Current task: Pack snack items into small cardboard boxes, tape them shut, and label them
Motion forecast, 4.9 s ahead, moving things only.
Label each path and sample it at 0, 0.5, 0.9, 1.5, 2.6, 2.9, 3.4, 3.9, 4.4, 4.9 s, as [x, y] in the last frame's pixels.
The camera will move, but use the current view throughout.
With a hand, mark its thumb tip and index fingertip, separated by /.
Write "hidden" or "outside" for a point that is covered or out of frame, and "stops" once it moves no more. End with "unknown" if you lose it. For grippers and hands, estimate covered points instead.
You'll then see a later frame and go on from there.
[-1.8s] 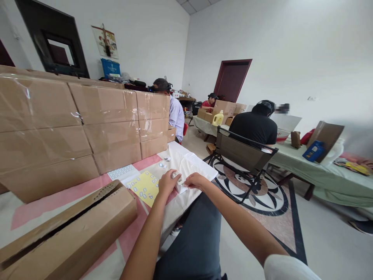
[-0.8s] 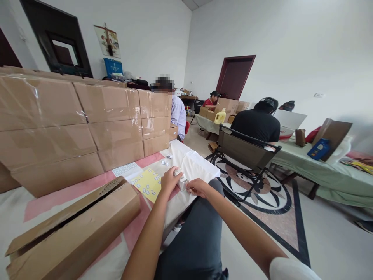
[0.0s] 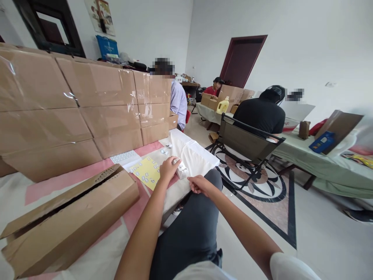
right hand: [186, 180]/[190, 185] [188, 180]/[191, 188] [187, 174]/[190, 182] [187, 174]/[190, 181] [185, 171]/[187, 178] [184, 171]/[187, 177] [183, 170]/[186, 177] [183, 171]/[187, 176] [185, 173]/[189, 178] [184, 174]/[188, 179]

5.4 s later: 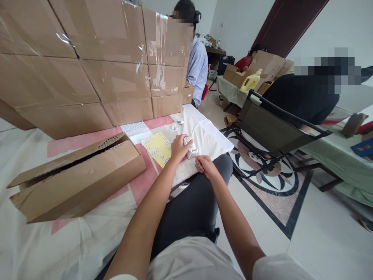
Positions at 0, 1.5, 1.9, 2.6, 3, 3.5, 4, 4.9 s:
strip of clear tape: hidden hidden [184, 145] [113, 162] [80, 165] [52, 168] [55, 165] [58, 168]
left hand: [192, 140]/[189, 138] [191, 141]/[189, 138] [182, 135]/[183, 134] [76, 154]/[96, 156] outside [25, 184]/outside [14, 174]/[12, 153] [41, 183]/[18, 157]
right hand: [195, 156]/[199, 163] [197, 165]/[201, 168] [189, 149]/[193, 162] [124, 162]/[146, 169] [110, 158]/[101, 145] [111, 162]/[102, 153] stops

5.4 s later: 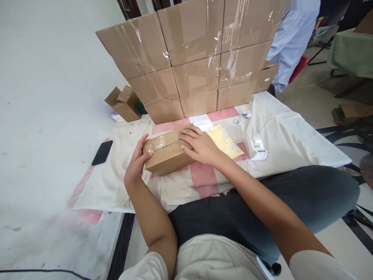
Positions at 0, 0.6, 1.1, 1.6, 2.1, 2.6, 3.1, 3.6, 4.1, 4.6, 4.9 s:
left hand: [152, 151]/[148, 135] [152, 152]/[146, 135] [136, 142]/[137, 135] [110, 153]/[118, 150] [164, 144]/[167, 146] [174, 141]/[180, 143] [183, 142]/[188, 143] [190, 143]/[196, 143] [195, 143]/[200, 144] stops
right hand: [182, 147]/[178, 138] [182, 144]/[177, 140] [235, 134]/[227, 132] [212, 145]/[210, 143] [211, 145]/[210, 144] [215, 144]/[211, 144] [215, 145]/[212, 143] [217, 146]/[213, 145] stops

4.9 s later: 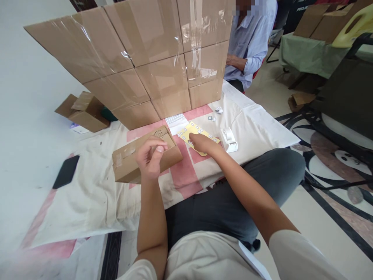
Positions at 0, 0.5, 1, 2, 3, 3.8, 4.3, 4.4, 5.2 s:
small brown cardboard box: [145, 156] [145, 156] [145, 156] [145, 156] [145, 156] [145, 156] [133, 157] [131, 157] [141, 157]
strip of clear tape: [123, 156] [123, 156] [123, 156] hidden hidden hidden [118, 153] [118, 154] [130, 143]
small white label sticker: hidden hidden hidden [183, 137] [164, 145] [164, 146] [162, 150] [162, 152] [159, 169]
left hand: [162, 146]/[168, 146] [161, 146]/[167, 146] [163, 145]/[168, 146] [110, 147]/[115, 147] [117, 144]/[120, 143] [119, 142]/[123, 141] [153, 142]/[153, 141] [160, 151]/[158, 146] [155, 170]/[153, 161]
right hand: [196, 144]/[191, 143] [197, 145]/[190, 145] [198, 148]/[193, 148] [187, 141]/[183, 139] [167, 145]/[165, 145] [169, 157]/[165, 148] [168, 162]/[165, 152] [169, 158]/[166, 152] [161, 168]/[161, 161]

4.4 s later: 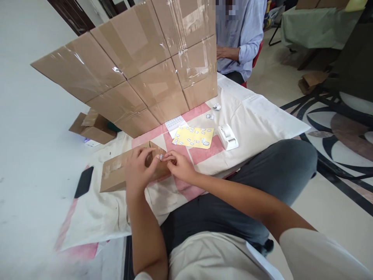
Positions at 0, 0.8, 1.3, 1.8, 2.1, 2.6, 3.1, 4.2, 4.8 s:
small brown cardboard box: [128, 166] [139, 165] [140, 161] [144, 112] [242, 78] [244, 83] [227, 68] hidden hidden
small brown cardboard box: [94, 128] [94, 128] [94, 128] [94, 128] hidden hidden hidden [84, 125] [81, 134]
purple tissue pack: [90, 142] [90, 142] [90, 142] [90, 142] hidden hidden hidden [84, 138] [76, 141]
strip of clear tape: [114, 165] [126, 153] [126, 147] [129, 79] hidden hidden hidden hidden hidden
small white label sticker: [161, 157] [159, 174] [159, 172] [170, 137] [245, 98] [247, 102] hidden hidden hidden
left hand: [157, 156]/[155, 152] [155, 175]/[152, 167] [160, 174]/[132, 169] unknown
right hand: [168, 163]/[164, 157] [161, 173]/[161, 166] [161, 172]/[159, 160] [175, 135]/[173, 115] [257, 94]/[260, 77] [271, 98]/[274, 87] [263, 100]/[264, 97] [91, 136]/[82, 129] [100, 138]/[99, 138]

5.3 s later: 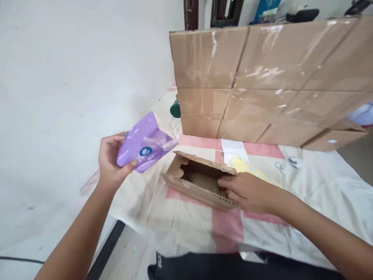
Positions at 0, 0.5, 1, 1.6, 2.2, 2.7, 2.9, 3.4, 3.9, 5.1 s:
small brown cardboard box: [201, 180] hidden hidden hidden hidden outside outside outside outside outside
purple tissue pack: [146, 143] hidden outside outside [259, 250] outside outside outside hidden hidden
left hand: [139, 160]/[123, 141] outside/[184, 248] [203, 252]/[233, 245] [217, 233]/[227, 224] [215, 223]/[217, 218] [229, 215]/[225, 215] [213, 196]/[213, 186] [221, 196]/[214, 200] [232, 224]/[227, 210] [249, 235]/[260, 214]
right hand: [228, 192]/[227, 198] outside/[260, 242] outside/[290, 279] outside/[294, 253] outside/[296, 251] outside/[299, 245] outside/[263, 238] outside/[267, 245] [283, 231]/[296, 219] [327, 200]/[320, 199]

